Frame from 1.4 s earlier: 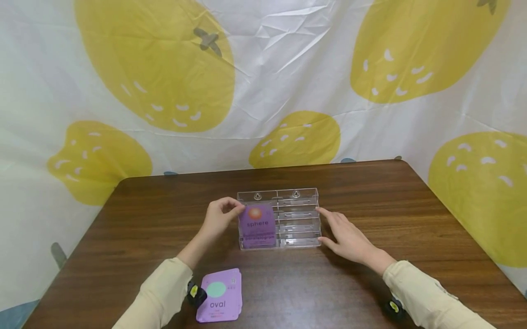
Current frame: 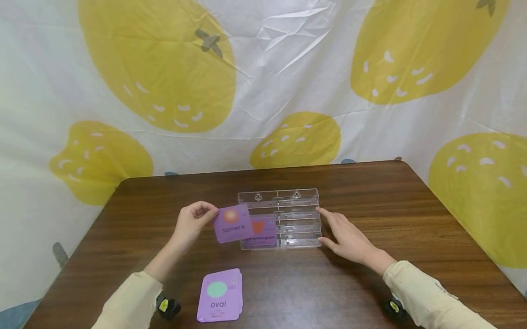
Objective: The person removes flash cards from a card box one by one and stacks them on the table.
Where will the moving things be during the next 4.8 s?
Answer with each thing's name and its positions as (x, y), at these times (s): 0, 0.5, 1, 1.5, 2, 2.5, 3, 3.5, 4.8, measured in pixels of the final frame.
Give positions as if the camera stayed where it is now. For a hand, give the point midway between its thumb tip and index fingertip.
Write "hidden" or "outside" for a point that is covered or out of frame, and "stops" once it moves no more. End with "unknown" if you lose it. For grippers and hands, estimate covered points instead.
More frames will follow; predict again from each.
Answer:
purple sphere flash card: (233, 224) (222, 237) (216, 253) (214, 270) (219, 285) (220, 291) stops
left hand: (223, 208) (214, 220) (208, 234) (208, 247) (215, 257) (219, 262) (220, 264) (218, 266) (242, 229)

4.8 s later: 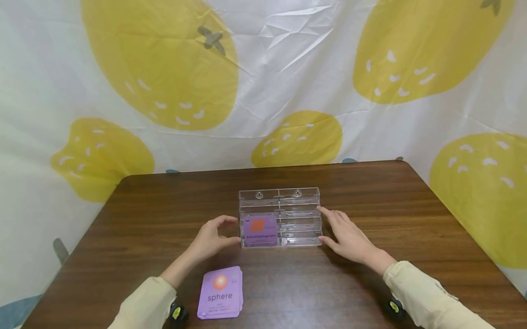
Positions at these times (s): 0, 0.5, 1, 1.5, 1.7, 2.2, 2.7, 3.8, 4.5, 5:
purple parallelogram flash card: (260, 231) (260, 231) (260, 231) (260, 231) (260, 231) (261, 231) (261, 227) (240, 224) (228, 262) (223, 277)
left hand: (243, 227) (247, 217) (248, 215) (250, 217) (251, 218) (251, 218) (251, 216) (230, 213) (218, 240) (215, 254)

